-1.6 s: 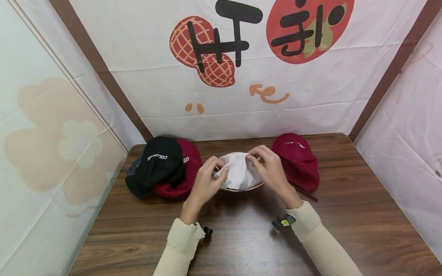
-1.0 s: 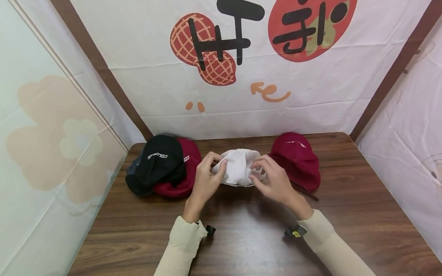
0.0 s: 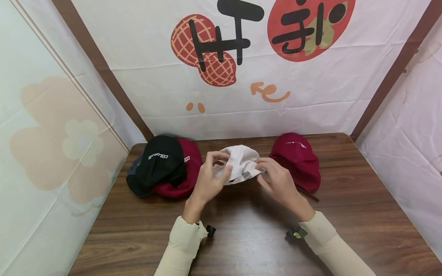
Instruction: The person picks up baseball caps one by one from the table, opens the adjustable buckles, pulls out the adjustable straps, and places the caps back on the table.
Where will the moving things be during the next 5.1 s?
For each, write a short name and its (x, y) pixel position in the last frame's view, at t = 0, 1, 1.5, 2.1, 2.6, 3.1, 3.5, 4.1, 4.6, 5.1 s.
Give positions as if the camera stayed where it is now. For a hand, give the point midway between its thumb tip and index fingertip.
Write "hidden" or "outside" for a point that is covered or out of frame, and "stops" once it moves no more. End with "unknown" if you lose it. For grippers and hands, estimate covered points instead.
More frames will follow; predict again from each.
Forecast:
white baseball cap: (239, 164) (244, 169) (246, 181) (249, 192) (246, 207) (248, 212) (249, 214) (250, 220) (249, 222) (245, 221)
left hand: (219, 162) (219, 160) (222, 158) (227, 161) (232, 168) (242, 169) (238, 167) (242, 168) (242, 171) (236, 171)
right hand: (250, 170) (256, 164) (255, 162) (253, 158) (246, 168) (245, 171) (247, 170) (242, 175) stops

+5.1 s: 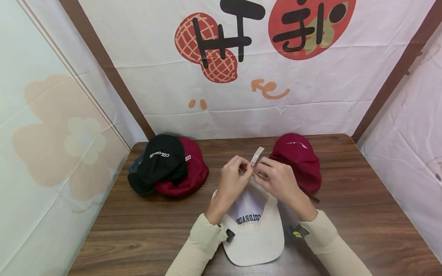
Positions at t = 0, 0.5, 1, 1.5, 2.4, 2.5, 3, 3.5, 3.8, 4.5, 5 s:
white baseball cap: (251, 215) (252, 216) (252, 217) (251, 215) (251, 190) (252, 187) (254, 187) (256, 186) (255, 190) stops
left hand: (240, 166) (242, 166) (236, 161) (239, 170) (235, 150) (236, 149) (243, 154) (242, 151) (238, 152) (244, 152) (242, 151)
right hand: (246, 173) (250, 175) (251, 177) (252, 173) (247, 154) (248, 152) (251, 153) stops

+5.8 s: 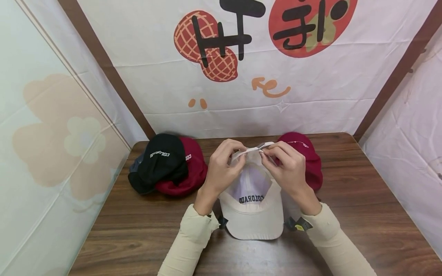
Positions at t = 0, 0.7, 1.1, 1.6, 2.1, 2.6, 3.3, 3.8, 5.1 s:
white baseball cap: (251, 194) (259, 197) (253, 196) (256, 192) (254, 195) (255, 193) (254, 195) (254, 194) (244, 185)
left hand: (236, 151) (246, 152) (242, 152) (242, 148) (238, 151) (236, 150) (236, 156) (239, 157) (219, 143)
right hand: (253, 153) (255, 154) (252, 155) (256, 151) (256, 153) (258, 150) (259, 150) (259, 149) (250, 162)

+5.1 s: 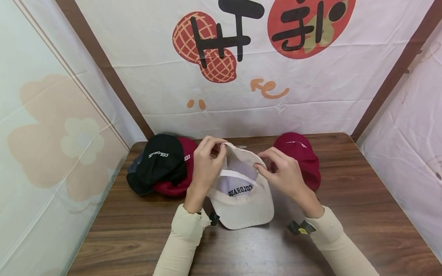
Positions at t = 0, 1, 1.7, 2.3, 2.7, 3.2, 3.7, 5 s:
white baseball cap: (241, 186) (235, 166) (240, 145) (250, 143) (254, 151) (255, 158) stops
left hand: (216, 144) (206, 136) (217, 138) (239, 149) (248, 160) (254, 171) (253, 177) (216, 173)
right hand: (247, 163) (251, 170) (255, 148) (264, 141) (268, 143) (265, 146) (260, 152) (232, 168)

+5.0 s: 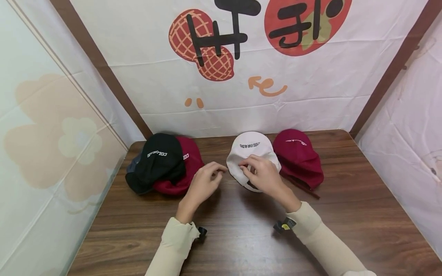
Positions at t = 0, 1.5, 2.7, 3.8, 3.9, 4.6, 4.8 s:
black baseball cap: (157, 161) (160, 160) (160, 160) (164, 166) (164, 166) (172, 167) (174, 167)
left hand: (215, 172) (150, 176) (140, 180) (143, 178) (140, 180) (142, 167) (145, 165)
right hand: (231, 166) (191, 166) (169, 173) (171, 166) (171, 166) (180, 156) (182, 154)

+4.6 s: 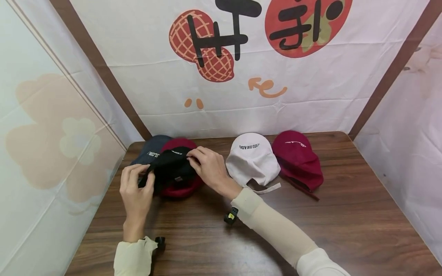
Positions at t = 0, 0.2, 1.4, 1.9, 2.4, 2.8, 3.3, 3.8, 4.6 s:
black baseball cap: (171, 168) (173, 168) (190, 160) (201, 160) (210, 162) (220, 164) (231, 164) (240, 165) (243, 160)
left hand: (141, 168) (143, 166) (160, 154) (171, 150) (183, 148) (194, 149) (207, 149) (216, 148) (240, 175)
right hand: (179, 157) (181, 155) (201, 146) (213, 149) (223, 153) (232, 157) (245, 156) (254, 155) (256, 153)

